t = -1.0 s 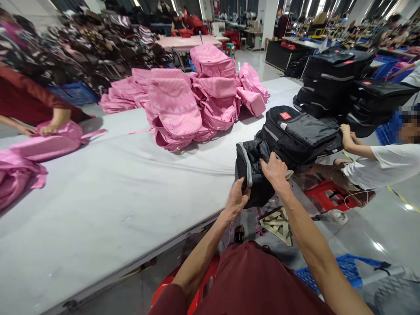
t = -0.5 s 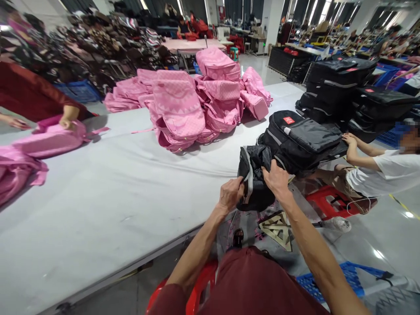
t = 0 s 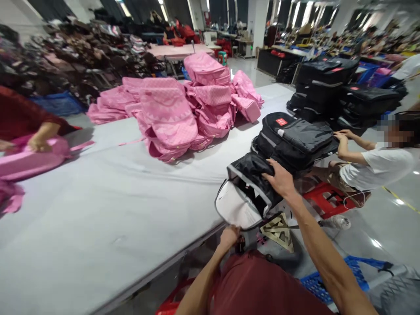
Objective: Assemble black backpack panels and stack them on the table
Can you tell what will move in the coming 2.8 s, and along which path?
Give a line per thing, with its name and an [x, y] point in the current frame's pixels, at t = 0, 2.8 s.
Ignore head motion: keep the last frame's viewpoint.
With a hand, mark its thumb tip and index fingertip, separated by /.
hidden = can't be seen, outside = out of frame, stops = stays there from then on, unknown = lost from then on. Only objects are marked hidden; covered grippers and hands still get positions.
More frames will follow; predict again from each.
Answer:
black backpack with gray lining: [251, 190] [330, 220]
left hand: [238, 229]/[238, 234] [339, 203]/[323, 205]
right hand: [261, 175]/[264, 160] [358, 221]/[345, 227]

